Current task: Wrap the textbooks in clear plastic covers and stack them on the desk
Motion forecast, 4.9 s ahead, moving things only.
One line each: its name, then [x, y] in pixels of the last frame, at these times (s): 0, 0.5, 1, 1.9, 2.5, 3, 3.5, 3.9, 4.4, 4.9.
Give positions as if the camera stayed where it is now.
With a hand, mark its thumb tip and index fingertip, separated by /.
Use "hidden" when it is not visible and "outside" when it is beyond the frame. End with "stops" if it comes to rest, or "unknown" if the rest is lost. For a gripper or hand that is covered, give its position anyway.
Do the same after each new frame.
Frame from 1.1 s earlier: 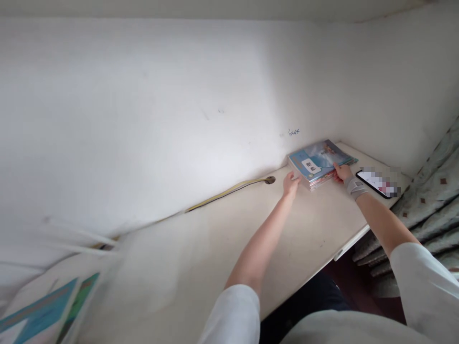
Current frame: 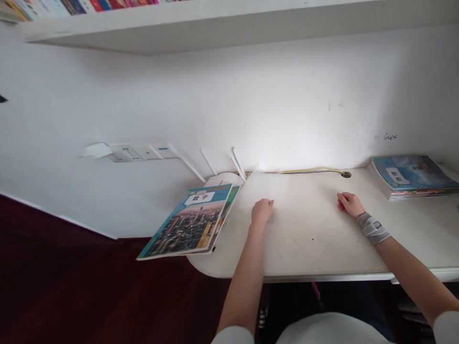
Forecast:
clear plastic book cover: [304, 206] [319, 168] [315, 214] [317, 220] [316, 219] [318, 215] [327, 213] [328, 211] [328, 211] [323, 213]
blue math textbook with cityscape cover: [189, 223] [189, 223] [189, 223] [189, 223] [193, 221] [189, 198] [272, 192] [296, 215] stops
left hand: [272, 201]/[271, 207] [317, 188]/[316, 194] [276, 229]/[277, 227] [286, 241]/[286, 232] [219, 225]/[204, 225] [180, 211]/[178, 213] [250, 202]/[245, 199] [280, 224]/[279, 220] [274, 220]/[270, 215] [278, 232]/[271, 227]
right hand: [337, 194]/[340, 203] [327, 216]/[333, 194] [365, 238]/[351, 232] [365, 246]/[360, 234] [365, 248]/[360, 237] [365, 246]/[359, 236] stops

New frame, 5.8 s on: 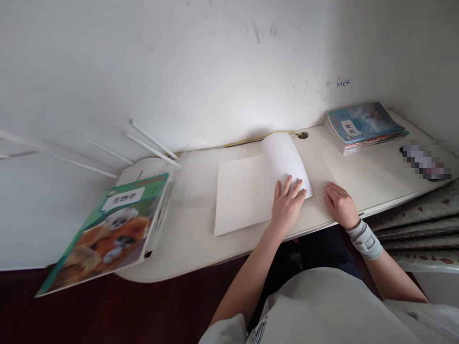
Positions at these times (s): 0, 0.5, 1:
left hand: [297, 198]/[307, 194] [306, 202]/[316, 197] [311, 206]/[318, 200]

